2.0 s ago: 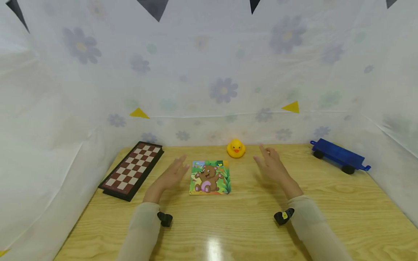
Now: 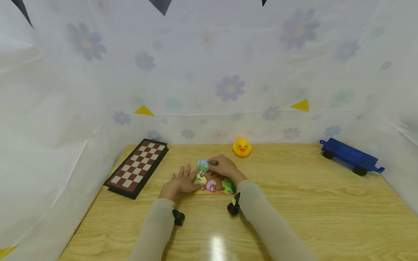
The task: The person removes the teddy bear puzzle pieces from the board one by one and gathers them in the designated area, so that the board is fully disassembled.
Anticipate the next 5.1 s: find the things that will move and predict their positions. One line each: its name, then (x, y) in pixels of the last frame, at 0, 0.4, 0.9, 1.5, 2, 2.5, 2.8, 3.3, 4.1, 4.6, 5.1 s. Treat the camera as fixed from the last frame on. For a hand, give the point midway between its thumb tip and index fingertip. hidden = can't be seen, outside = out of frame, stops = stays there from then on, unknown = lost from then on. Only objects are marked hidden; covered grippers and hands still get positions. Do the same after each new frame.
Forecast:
blue and green corner puzzle piece: (203, 165) (203, 165) (203, 164) (203, 165) (204, 165) (204, 165) (204, 165) (205, 164) (239, 164) (250, 164) (252, 164)
right hand: (208, 165) (208, 166) (206, 167) (207, 166) (207, 165) (209, 162) (209, 162) (210, 161) (244, 160) (256, 160) (257, 160)

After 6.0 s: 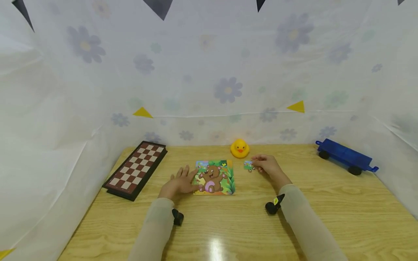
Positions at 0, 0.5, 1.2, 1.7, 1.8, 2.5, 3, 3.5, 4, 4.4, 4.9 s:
right hand: (253, 161) (252, 157) (228, 164) (219, 166) (219, 166) (216, 166) (215, 167) (215, 167) (215, 165) (215, 164) (218, 162)

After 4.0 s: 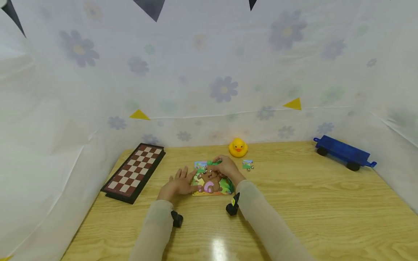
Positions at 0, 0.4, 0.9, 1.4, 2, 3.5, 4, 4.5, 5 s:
brown bear head puzzle piece: (212, 166) (212, 166) (212, 167) (212, 167) (212, 166) (259, 162) (262, 163) stops
right hand: (213, 166) (213, 164) (216, 162) (218, 163) (216, 161) (264, 158) (267, 159) (269, 156) (270, 155)

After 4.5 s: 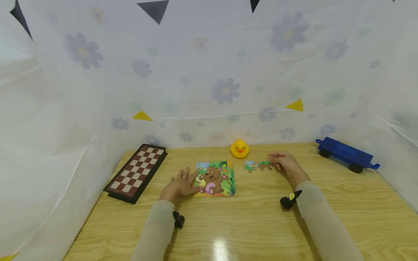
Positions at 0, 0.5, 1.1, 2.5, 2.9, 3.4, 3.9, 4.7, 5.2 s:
right hand: (271, 157) (271, 156) (261, 152) (227, 166) (227, 166) (227, 167) (226, 168) (226, 167) (225, 164)

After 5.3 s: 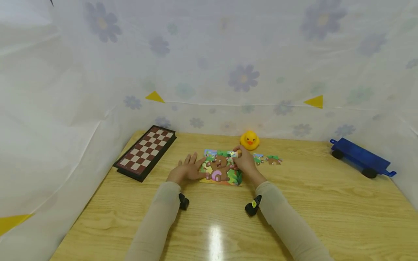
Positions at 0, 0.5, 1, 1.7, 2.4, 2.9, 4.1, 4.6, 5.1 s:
dark green corner puzzle piece with yellow spot: (233, 155) (233, 155) (233, 157) (241, 155) (266, 153) (282, 153) (289, 161) stops
right hand: (235, 155) (237, 154) (236, 154) (245, 151) (270, 150) (286, 150) (294, 156) stops

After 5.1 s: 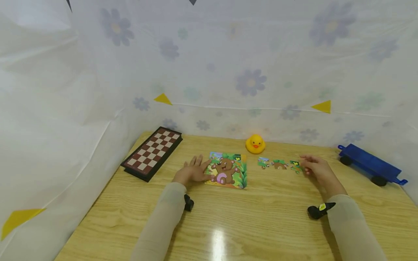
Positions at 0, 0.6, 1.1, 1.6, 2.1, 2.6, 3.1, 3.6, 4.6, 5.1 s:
right hand: (301, 158) (271, 153) (235, 159) (223, 162) (221, 164) (217, 166) (219, 163) (220, 162) stops

